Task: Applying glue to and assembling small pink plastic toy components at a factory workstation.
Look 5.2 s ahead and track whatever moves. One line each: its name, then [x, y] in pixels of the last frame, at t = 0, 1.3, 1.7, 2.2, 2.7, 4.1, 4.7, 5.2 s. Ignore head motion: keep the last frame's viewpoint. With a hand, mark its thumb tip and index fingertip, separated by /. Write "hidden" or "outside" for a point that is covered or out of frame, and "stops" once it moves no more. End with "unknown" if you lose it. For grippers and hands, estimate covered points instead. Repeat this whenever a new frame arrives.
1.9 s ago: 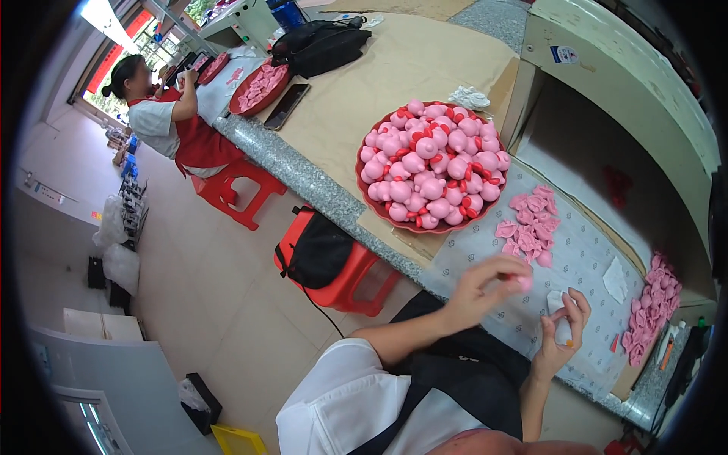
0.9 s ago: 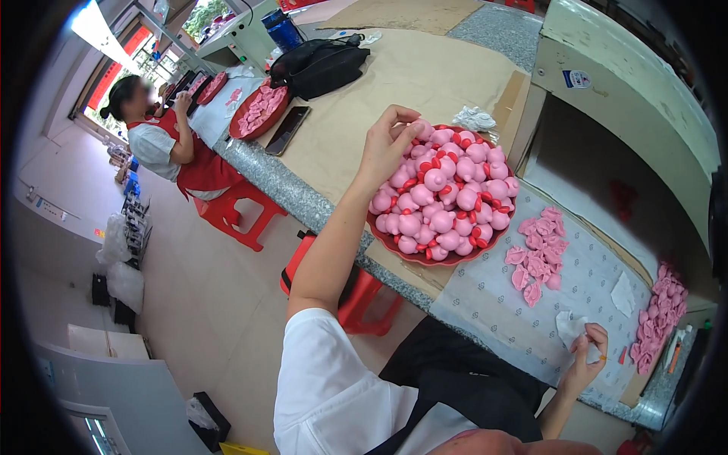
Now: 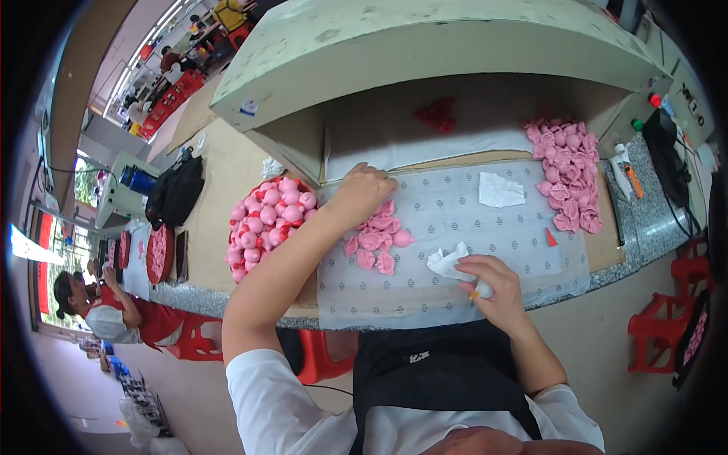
glue bottle with orange nozzle: [483, 289] [528, 263] [537, 259] [518, 262] [515, 270] [503, 279] [504, 280] [496, 285]
red plastic toy feet: hidden hidden [517, 205] [503, 253] [493, 257] [480, 267] [482, 268] [476, 282]
pink toy shell half: hidden hidden hidden hidden [396, 191] [468, 270] [471, 270] [466, 280]
left hand: [383, 191]/[392, 184] [468, 114]/[474, 107] [506, 218]/[507, 211] [477, 260]/[488, 246] [400, 199]/[396, 191] [464, 278]/[467, 260] [467, 275]/[471, 260] [467, 278]/[463, 273]
right hand: [467, 283]/[468, 267] [505, 254]/[510, 242] [518, 246]/[518, 228] [501, 258]/[501, 255] [496, 264]/[493, 244] [477, 274]/[480, 254] [480, 275]/[480, 257] [471, 288]/[470, 276]

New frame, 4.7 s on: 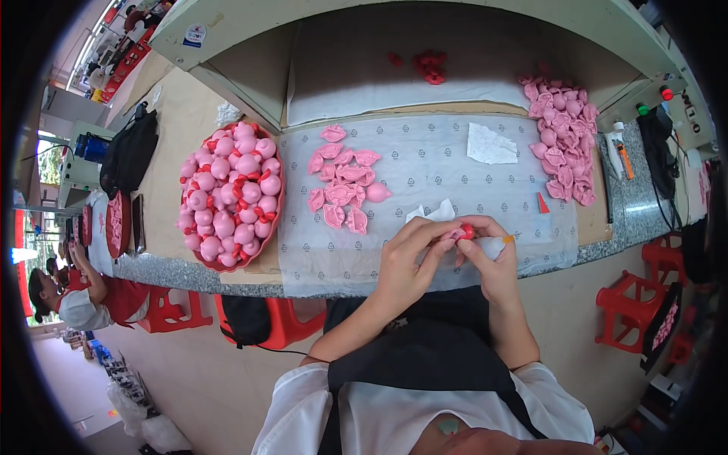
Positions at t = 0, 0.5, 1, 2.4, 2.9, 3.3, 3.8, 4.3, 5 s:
glue bottle with orange nozzle: [490, 247] [482, 252] [484, 247] [491, 254] [476, 260] [537, 258] [505, 308] [497, 307] [495, 309]
red plastic toy feet: [466, 232] [459, 248] [462, 247] [463, 269] [439, 257] [432, 259] [444, 270] stops
pink toy shell half: [454, 234] [447, 244] [452, 252] [456, 261] [434, 241] [437, 242] [451, 253] stops
left hand: [449, 239]/[455, 222] [449, 242]/[444, 236] [455, 242]/[452, 241] [448, 286]/[459, 248] [416, 260]/[437, 219] [406, 244]/[443, 220] [427, 257]/[458, 238] unknown
right hand: [463, 239]/[463, 219] [453, 255]/[451, 240] [458, 253]/[459, 242] [468, 263]/[469, 257] [466, 274]/[470, 240] [531, 273]/[545, 242] [467, 333]/[523, 301] [461, 334]/[510, 299] [461, 335]/[514, 300]

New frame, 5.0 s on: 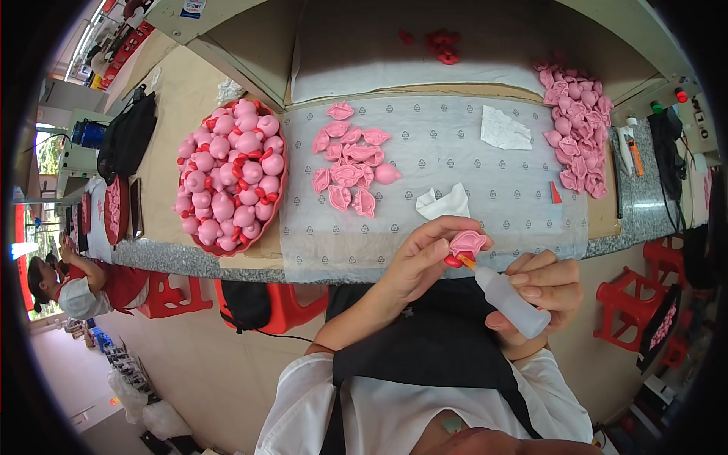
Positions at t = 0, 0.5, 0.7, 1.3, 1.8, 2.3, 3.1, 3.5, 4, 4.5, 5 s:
glue bottle with orange nozzle: [512, 303] [514, 306] [508, 306] [505, 310] [510, 305] [514, 304] [524, 297] [531, 295] [537, 291] [537, 292] [529, 295]
right hand: [476, 329]/[531, 293] [478, 331]/[534, 300] [464, 325]/[520, 302] [461, 327]/[516, 307] [465, 319]/[521, 302] [470, 315]/[523, 302] [487, 313]/[541, 290] [495, 310]/[546, 289] [498, 305]/[550, 283] [498, 303]/[548, 284] [489, 306]/[539, 286]

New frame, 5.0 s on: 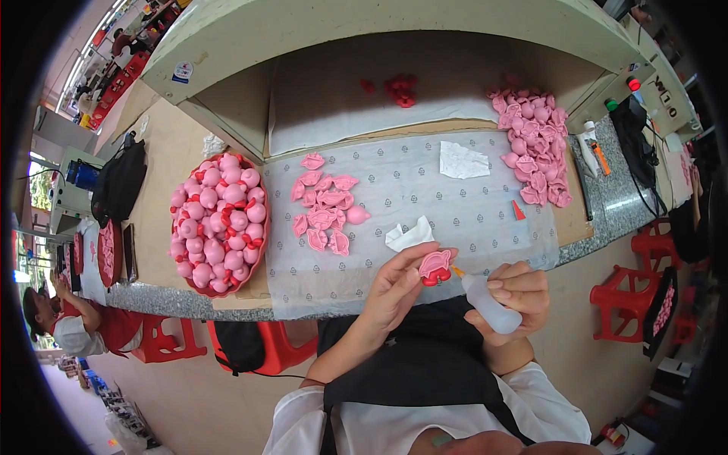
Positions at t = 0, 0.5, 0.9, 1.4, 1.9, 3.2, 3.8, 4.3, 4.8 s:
glue bottle with orange nozzle: [490, 304] [486, 308] [486, 304] [509, 283] [505, 281] [485, 298] [483, 294] [483, 295] [558, 225]
red plastic toy feet: [437, 276] [432, 274] [430, 273] [425, 271] hidden hidden [432, 274] [437, 273] [396, 252]
pink toy shell half: [436, 263] [430, 259] [428, 259] [424, 256] hidden hidden [432, 259] [437, 258] [391, 238]
left hand: [416, 272]/[434, 244] [411, 268]/[428, 239] [406, 268]/[430, 240] [400, 262]/[426, 235] unknown
right hand: [455, 319]/[497, 294] [451, 325]/[491, 300] [454, 323]/[494, 294] [493, 301]/[528, 269] [488, 299]/[523, 268] [456, 322]/[501, 283] [455, 318]/[499, 281] [458, 321]/[498, 282] [547, 227]/[561, 213]

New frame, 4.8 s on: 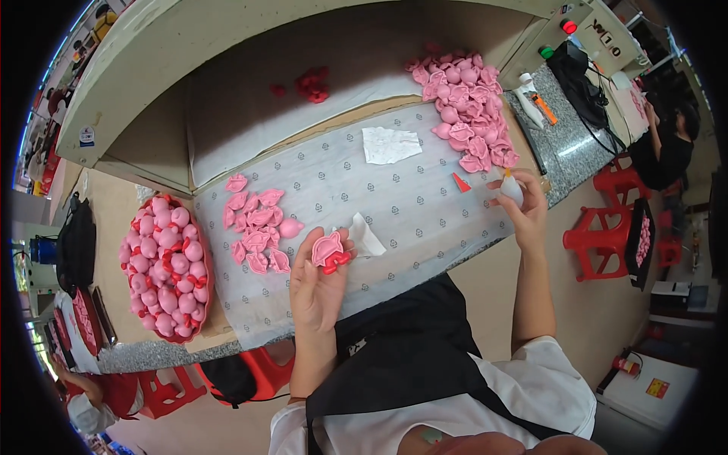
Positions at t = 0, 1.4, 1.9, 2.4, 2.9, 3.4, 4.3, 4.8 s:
glue bottle with orange nozzle: [511, 191] [427, 261] [424, 255] [428, 260] [402, 264] [410, 262] [406, 294] [408, 277]
red plastic toy feet: [336, 262] [371, 270] [382, 279] [387, 292] [392, 305] [379, 291] [350, 291] hidden
pink toy shell half: [328, 248] [371, 251] [377, 259] [387, 271] [377, 294] [380, 279] [366, 289] [353, 288]
rounded pink toy shell half: hidden [384, 263] [385, 260] [395, 273] [382, 290] [385, 273] [369, 284] [352, 282]
left hand: [307, 267]/[320, 229] [354, 260]/[372, 232] [373, 268]/[377, 232] [388, 289]/[373, 229] [371, 313]/[390, 277] [354, 286]/[359, 245] [362, 296]/[359, 283] [331, 294]/[336, 280]
right hand: [499, 195]/[511, 178] [393, 280]/[384, 244] [395, 280]/[383, 244] [405, 292]/[390, 264] [396, 293]/[375, 287] [392, 292]/[377, 266] [365, 298]/[374, 272] [369, 291]/[374, 279]

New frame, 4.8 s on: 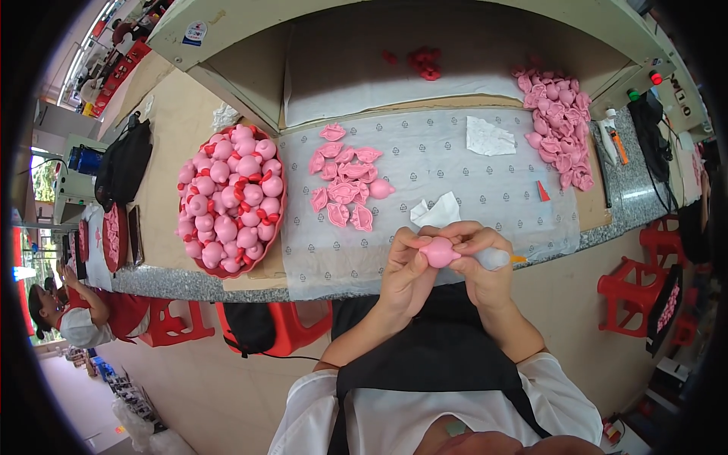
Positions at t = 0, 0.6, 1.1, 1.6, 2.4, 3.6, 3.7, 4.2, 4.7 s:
glue bottle with orange nozzle: [493, 258] [497, 241] [487, 228] [493, 155] [528, 205] [506, 230] [528, 225] [495, 237] [530, 235]
crumpled white tissue: [437, 212] [437, 212] [437, 212] [437, 212] [437, 212] [473, 203] [492, 200] [464, 247] [493, 226]
flat white tissue: [489, 136] [489, 136] [489, 136] [483, 135] [500, 173] [498, 145] stops
red plastic toy feet: hidden hidden [436, 241] [441, 212] [422, 219] [451, 248] [450, 245] [438, 246] [427, 246]
pink toy shell half: [438, 256] [445, 243] [421, 236] [431, 200] [409, 209] [439, 235] [437, 234] [446, 252] [443, 240]
rounded pink toy shell half: [439, 250] [446, 237] [426, 231] [435, 197] [414, 205] [444, 231] [442, 230] [449, 248] [445, 236]
left hand: [416, 257]/[423, 245] [430, 249]/[431, 232] [437, 247]/[425, 222] [418, 199]/[438, 190] [399, 207]/[419, 195] [436, 237]/[446, 219] [438, 241]/[448, 221] [463, 255]/[449, 235] [461, 245]/[443, 224]
right hand: [453, 263]/[460, 252] [461, 250]/[469, 241] [459, 234]/[455, 213] [496, 161]/[486, 144] [502, 185]/[510, 170] [468, 220]/[474, 211] [493, 212]/[499, 202] [460, 234]/[467, 228] [495, 226]/[509, 222]

